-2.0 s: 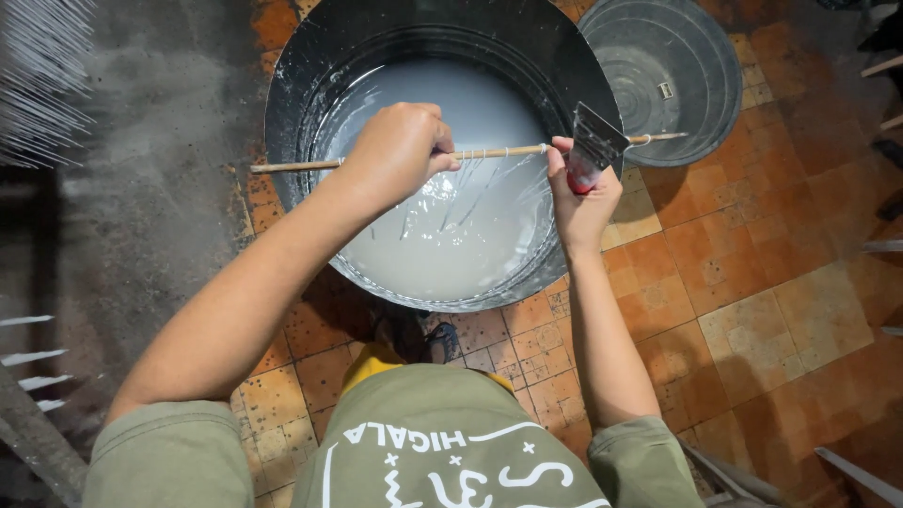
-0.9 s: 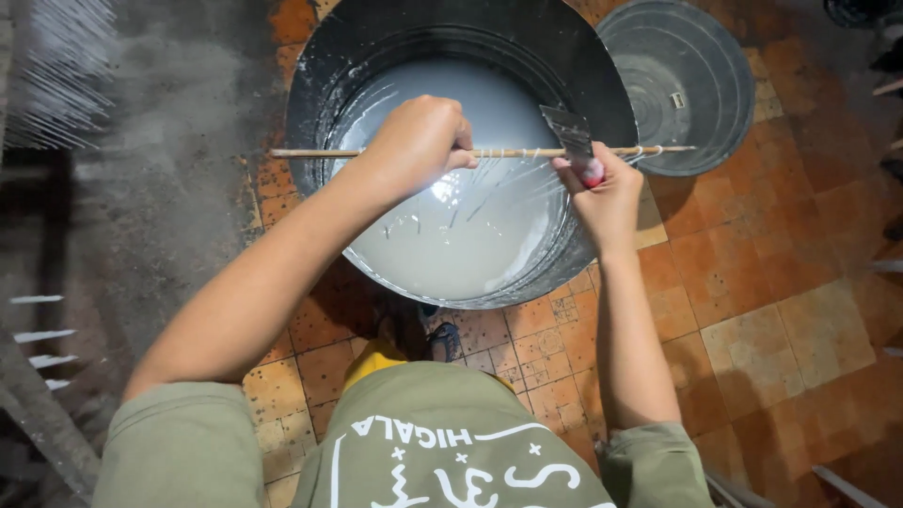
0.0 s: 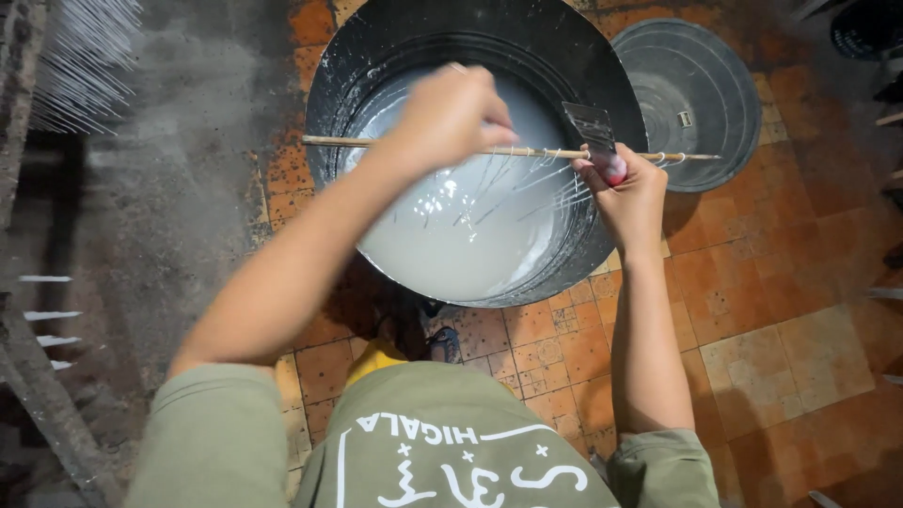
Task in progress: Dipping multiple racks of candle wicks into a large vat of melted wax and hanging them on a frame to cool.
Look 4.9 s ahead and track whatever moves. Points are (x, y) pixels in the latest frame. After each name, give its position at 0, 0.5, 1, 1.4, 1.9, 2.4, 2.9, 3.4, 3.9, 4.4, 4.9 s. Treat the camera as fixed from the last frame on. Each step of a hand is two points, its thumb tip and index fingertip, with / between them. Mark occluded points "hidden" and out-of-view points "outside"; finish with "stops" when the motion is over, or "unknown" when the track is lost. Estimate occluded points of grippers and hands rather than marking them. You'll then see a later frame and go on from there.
wooden rod with hanging wicks: (511, 151) (515, 153) (515, 155) (522, 158) (525, 160) (511, 161) (497, 164) (513, 175) (495, 176) (463, 184) (473, 191)
metal scraper with red handle: (601, 147) (605, 150) (610, 152) (614, 157) (613, 157) (594, 157) (582, 157) (639, 174) (669, 247) (569, 248) (568, 255)
left hand: (512, 139)/(503, 131) (451, 154)/(449, 148) (399, 148)/(409, 131) (404, 147)/(416, 142) (420, 152)/(420, 144) (542, 172)/(535, 158) (509, 167)/(502, 153) (501, 182)/(499, 177) (484, 183)/(479, 177) (457, 185)/(455, 183) (461, 195)/(459, 192)
right hand: (576, 162)/(584, 162) (579, 164)/(595, 178) (586, 168)/(601, 185) (589, 172)/(613, 194) (589, 173)/(604, 189) (574, 175)/(599, 197) (559, 176)/(589, 198) (604, 176)/(626, 181) (624, 229)/(639, 225) (548, 245)/(558, 244) (547, 254)/(560, 248)

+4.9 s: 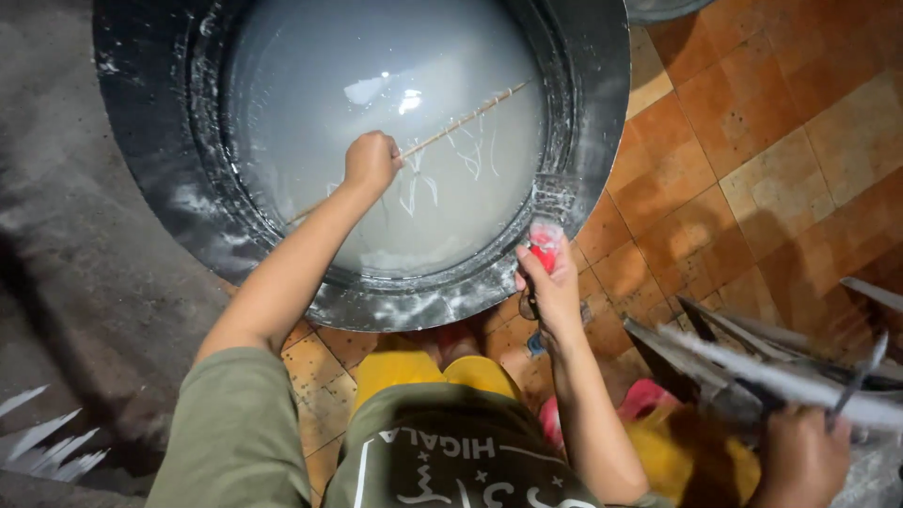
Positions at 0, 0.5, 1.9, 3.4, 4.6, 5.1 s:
wooden rod with hanging wicks: (409, 152) (417, 135) (418, 157) (418, 153) (410, 148) (337, 121)
metal scraper with red handle: (545, 240) (549, 243) (541, 244) (543, 244) (587, 208) (606, 31)
left hand: (397, 163)/(393, 160) (401, 147)/(396, 147) (405, 167)/(400, 165) (406, 162)/(401, 164) (390, 164)/(385, 159) (322, 129)/(319, 132)
right hand: (518, 248)/(533, 230) (523, 250)/(536, 235) (518, 256)/(530, 242) (524, 252)/(529, 247) (546, 223)/(559, 222) (582, 107)/(583, 72)

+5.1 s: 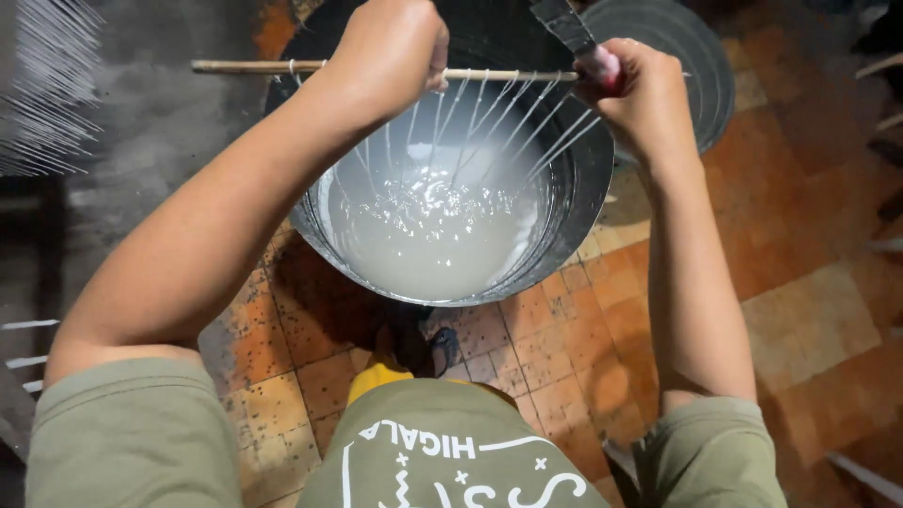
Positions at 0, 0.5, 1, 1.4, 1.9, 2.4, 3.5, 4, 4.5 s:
wooden rod with hanging wicks: (444, 73) (433, 46) (428, 66) (429, 76) (441, 75) (480, 85) (482, 102) (500, 74) (537, 37)
metal scraper with red handle: (590, 51) (601, 29) (579, 47) (583, 52) (599, 49) (719, 77) (682, 149) (516, 173) (494, 228)
left hand: (430, 84)/(430, 81) (485, 60)/(476, 13) (525, 83)/(523, 74) (391, 79)/(386, 53) (338, 67)/(332, 29) (279, 89)/(277, 86) (283, 111)/(278, 111) (275, 104)/(265, 101) (259, 75)/(250, 77)
right hand: (575, 93)/(577, 69) (582, 74)/(592, 68) (559, 94)/(564, 86) (558, 101)/(563, 88) (577, 101)/(583, 87) (665, 105)/(683, 91) (648, 159)/(673, 134) (515, 192)/(517, 190) (497, 244)/(502, 251)

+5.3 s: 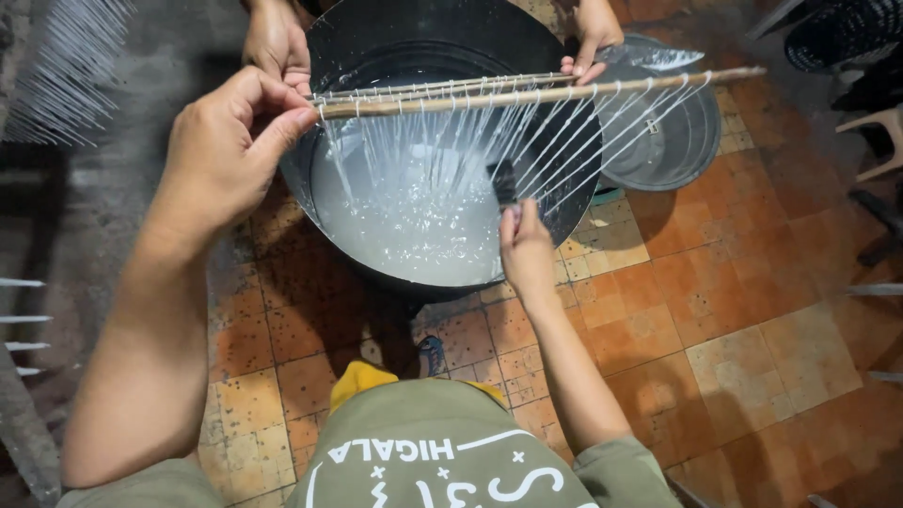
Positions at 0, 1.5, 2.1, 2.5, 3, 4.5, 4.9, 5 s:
wooden rod with hanging wicks: (522, 96) (525, 95) (520, 111) (531, 115) (541, 86) (368, 166) (233, 237) (187, 288)
metal scraper with red handle: (508, 198) (488, 246) (523, 214) (474, 226) (467, 259) (402, 271) (319, 345) (255, 339)
left hand: (309, 114)/(301, 111) (289, 97)/(285, 105) (300, 122)/(292, 125) (305, 121)/(296, 123) (294, 80)/(286, 80) (12, 138)/(72, 244) outside outside
right hand: (508, 211)/(507, 220) (490, 258)/(493, 261) (514, 238)/(514, 245) (475, 243)/(477, 251) (474, 274)/(478, 278) (402, 293)/(417, 295) (329, 370)/(340, 374) (280, 371)/(278, 359)

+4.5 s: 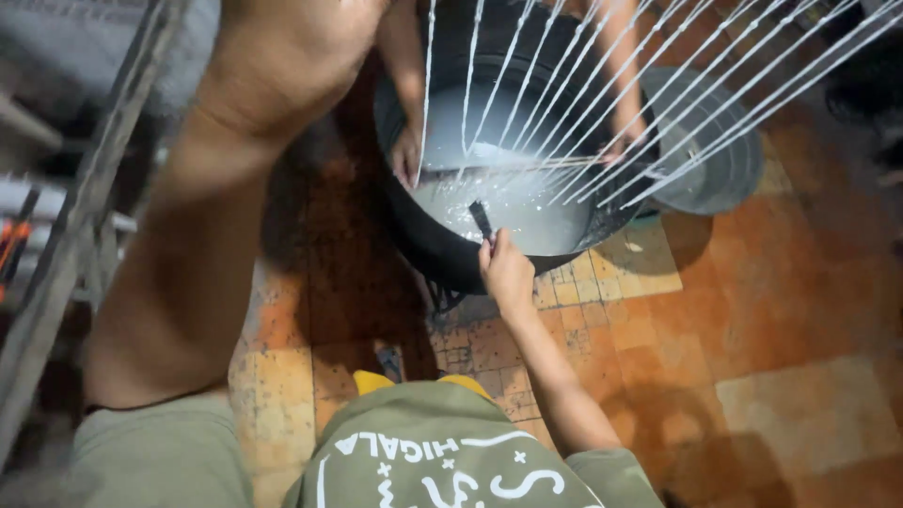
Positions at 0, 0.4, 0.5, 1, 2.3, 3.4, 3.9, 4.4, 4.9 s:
wooden rod with hanging wicks: (621, 7) (517, 59) (477, 92) (193, 172) outside outside outside outside outside
metal scraper with red handle: (484, 226) (452, 236) (411, 217) (305, 321) outside outside outside outside (159, 2)
left hand: outside/(398, 63) (268, 127)/(258, 126) (246, 157)/(233, 158) outside outside unknown
right hand: (482, 245)/(494, 250) (456, 258)/(463, 264) (423, 248)/(423, 239) (323, 335)/(333, 326) outside outside outside outside (147, 8)/(147, 12)

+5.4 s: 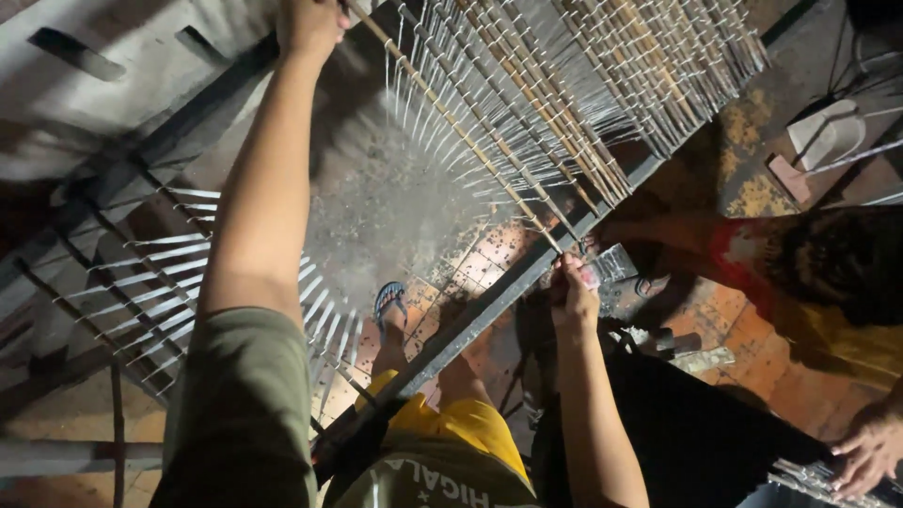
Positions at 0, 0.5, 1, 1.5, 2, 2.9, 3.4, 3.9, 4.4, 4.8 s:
metal scraper with red handle: (593, 272) (590, 265) (466, 248) (380, 133) (379, 135) (364, 152) (579, 196) (684, 144) (707, 158) (693, 202)
darker wooden rod with hanging wicks: (487, 120) (487, 120) (487, 120) (487, 120) (487, 120) (487, 120) (487, 120) (487, 115) (503, 100) (521, 105)
left hand: (318, 5)/(336, 8) (368, 18)/(376, 33) (460, 286)/(450, 279) (374, 153)/(368, 141) (389, 146)/(370, 141) (363, 165)/(350, 160) (566, 233)/(558, 210) (533, 161)/(497, 117) (535, 142)/(509, 104) (551, 138)/(512, 91)
right hand: (568, 257)/(568, 258) (572, 249)/(567, 259) (513, 256)/(494, 233) (523, 265)/(517, 252) (546, 261)/(541, 249) (530, 301)/(540, 285) (574, 213)/(563, 208) (673, 156)/(662, 155) (700, 163)/(683, 165) (651, 199)/(666, 202)

